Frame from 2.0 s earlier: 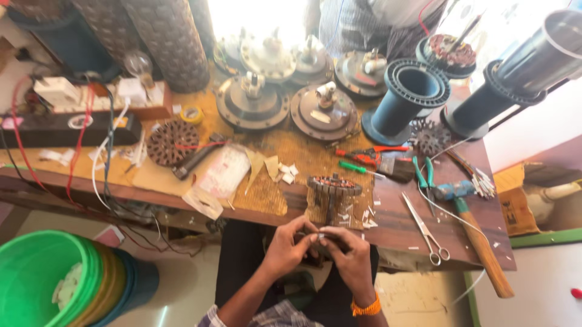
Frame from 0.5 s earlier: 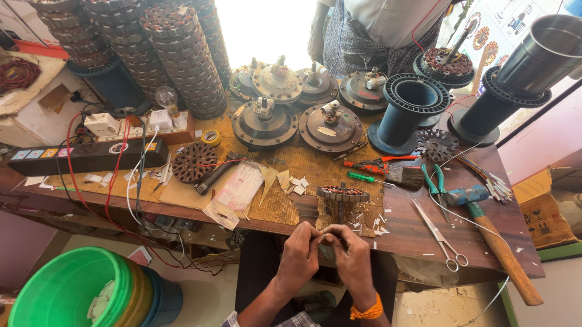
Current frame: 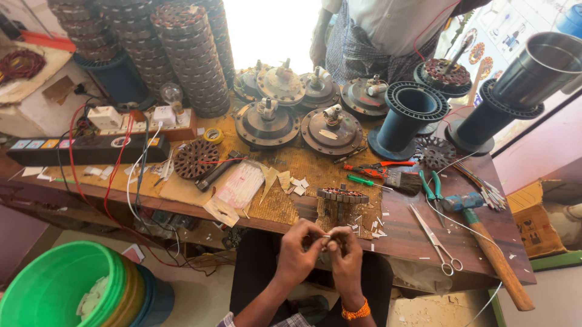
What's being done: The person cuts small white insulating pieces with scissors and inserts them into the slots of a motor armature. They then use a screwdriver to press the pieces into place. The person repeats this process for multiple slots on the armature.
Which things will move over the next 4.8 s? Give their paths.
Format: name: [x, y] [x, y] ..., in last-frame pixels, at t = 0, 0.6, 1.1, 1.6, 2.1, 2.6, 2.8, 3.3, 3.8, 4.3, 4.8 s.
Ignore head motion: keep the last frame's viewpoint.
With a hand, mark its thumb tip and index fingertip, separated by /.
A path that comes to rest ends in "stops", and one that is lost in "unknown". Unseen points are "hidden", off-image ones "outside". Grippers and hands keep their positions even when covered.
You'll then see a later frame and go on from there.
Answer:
small white insulating piece: [326, 236] [322, 237] [328, 246] [329, 242] [334, 244] [325, 237] [329, 239] [317, 244] [333, 261] [332, 262] [330, 264]
left hand: [326, 239]/[322, 237] [316, 240]/[316, 236] [326, 245]/[326, 244] [326, 242]/[326, 244] [330, 243]/[326, 242] [322, 238]/[319, 238] [328, 242]/[323, 240] [315, 243]/[312, 242] [332, 265]/[335, 253] [330, 266]/[330, 253] [330, 263]/[327, 261]
right hand: [329, 236]/[330, 233] [324, 241]/[325, 232] [329, 248]/[334, 245] [330, 245]/[335, 241] [335, 243]/[335, 237] [327, 239]/[325, 236] [332, 240]/[330, 239] [319, 249]/[319, 240] [339, 260]/[339, 259] [337, 263]/[338, 264] [331, 261]/[332, 265]

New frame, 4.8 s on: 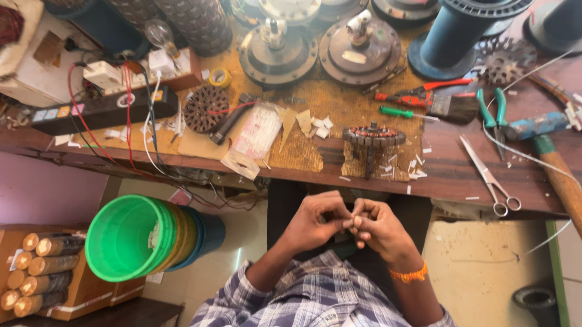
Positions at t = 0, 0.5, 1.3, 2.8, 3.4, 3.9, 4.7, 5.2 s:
copper-wound motor armature with shaft: [374, 136] [374, 136] [374, 136] [381, 134] [381, 133] [380, 123] [384, 135] [382, 136]
small white insulating piece: [352, 221] [419, 200] [550, 261] [438, 205] [388, 146] [385, 132] [389, 136] [393, 136]
left hand: [351, 222]/[348, 220] [360, 282]/[350, 284] outside/[351, 325] [380, 140]/[388, 120] [379, 140]/[382, 117] [380, 126]/[384, 108] [381, 136]/[384, 123] [382, 144]/[386, 120]
right hand: [354, 216]/[356, 218] [424, 202]/[423, 208] [555, 275]/[537, 262] [439, 202]/[442, 200] [391, 144]/[394, 146] [386, 129]/[391, 130] [394, 136]/[395, 135] [398, 137]/[401, 131]

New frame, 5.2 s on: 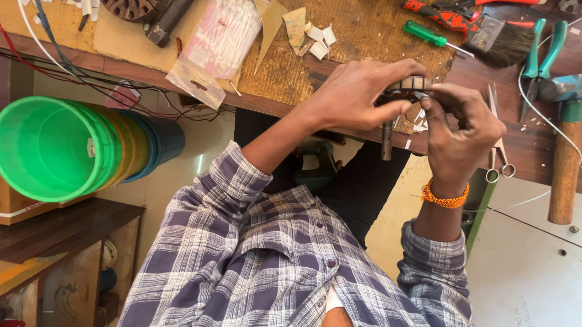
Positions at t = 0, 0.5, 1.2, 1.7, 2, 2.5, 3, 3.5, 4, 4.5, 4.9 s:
copper-wound motor armature with shaft: [402, 89] [416, 83] [423, 80] [420, 79] [418, 82] [411, 79] [388, 90] [385, 118] [378, 113] [366, 109] [362, 107]
left hand: [402, 105]/[420, 70] [407, 102]/[423, 78] [410, 101]/[410, 82] [413, 101]/[408, 80] [416, 102]/[409, 82] [415, 98]/[404, 83] [398, 105]/[393, 88] [377, 125]/[394, 104] [377, 128]/[374, 95] [367, 129]/[371, 104] [360, 137]/[368, 114]
right hand: [427, 99]/[436, 93] [426, 100]/[435, 102] [429, 103]/[432, 99] [435, 100]/[437, 94] [428, 100]/[429, 94] [428, 93]/[425, 90] [414, 100]/[415, 100] [385, 126]/[415, 100] [381, 121]/[401, 97] [370, 123]/[390, 103] [368, 125]/[384, 114]

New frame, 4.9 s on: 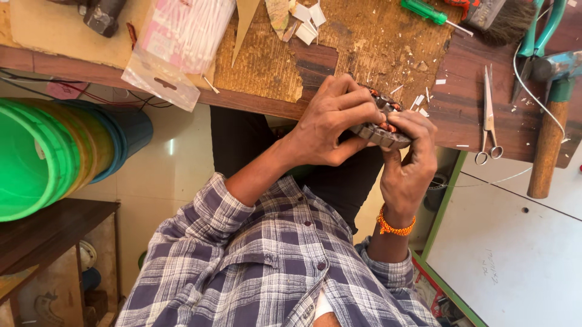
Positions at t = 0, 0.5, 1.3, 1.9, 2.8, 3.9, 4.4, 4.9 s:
copper-wound motor armature with shaft: [380, 124] [386, 116] [406, 92] [407, 99] [390, 121] [386, 114] stops
green-handled screwdriver: [436, 17] [436, 17] [436, 17] [436, 17] [440, 18] [390, 163] [381, 160] [374, 163]
left hand: [366, 143]/[377, 121] [374, 139]/[382, 113] [394, 108]/[400, 78] [394, 119]/[397, 88] [385, 144]/[379, 121] [378, 129]/[367, 106] [377, 131]/[364, 108] [373, 139]/[375, 122]
right hand: [379, 135]/[393, 119] [390, 127]/[401, 111] [412, 110]/[415, 102] [406, 115]/[425, 109] [424, 26]/outside [396, 168]/[401, 149] [378, 160]/[391, 143] [376, 160]/[390, 141]

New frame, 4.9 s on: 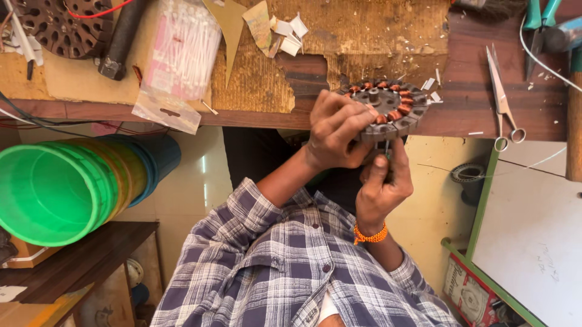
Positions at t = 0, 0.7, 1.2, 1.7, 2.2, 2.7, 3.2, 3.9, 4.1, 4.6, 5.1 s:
copper-wound motor armature with shaft: [382, 107] [399, 80] [393, 97] [376, 112] [375, 102] [380, 93] [377, 93] [375, 95] [380, 93] [380, 94] [386, 94]
green-handled screwdriver: [386, 156] [408, 136] [382, 178] [534, 153] [550, 176] [540, 158] [451, 126] [406, 108] [417, 93] [503, 89] [478, 134]
left hand: [374, 131]/[372, 113] [388, 105]/[395, 85] [382, 116]/[386, 92] [376, 144]/[370, 116] [376, 142]/[362, 110] [381, 127]/[372, 96] [377, 121]/[370, 97] [378, 120]/[369, 99] [379, 119]/[370, 93] [376, 118]/[374, 81] [393, 108]/[385, 64]
right hand: [381, 152]/[394, 131] [399, 134]/[416, 118] [389, 177]/[403, 156] [505, 181]/[557, 155] [565, 198]/[563, 172] [570, 188]/[571, 152] [469, 159]/[490, 132] [413, 126]/[425, 120] [425, 111]/[437, 102] [535, 102]/[523, 80] [471, 146]/[471, 121]

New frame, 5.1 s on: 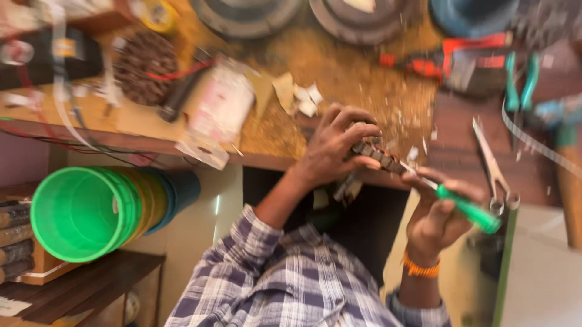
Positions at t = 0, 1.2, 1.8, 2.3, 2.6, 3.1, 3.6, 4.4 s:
copper-wound motor armature with shaft: [376, 155] [381, 139] [378, 147] [417, 167] [397, 126] [401, 138] [392, 145] [386, 174]
green-handled screwdriver: [447, 194] [417, 158] [403, 165] [447, 190] [453, 198] [437, 205] [458, 210] [476, 233]
left hand: [382, 167]/[376, 132] [375, 127]/[383, 96] [376, 166]/[377, 132] [393, 177]/[418, 162] [392, 142]/[390, 104] [387, 148]/[397, 121] [389, 150]/[386, 129] [384, 179]/[383, 157]
right hand: [449, 205]/[451, 184] [435, 160]/[422, 151] [415, 163]/[405, 154] [463, 191]/[448, 182] [472, 199]/[449, 193] [442, 210]/[421, 194] [455, 208]/[444, 200] [454, 226]/[477, 210]

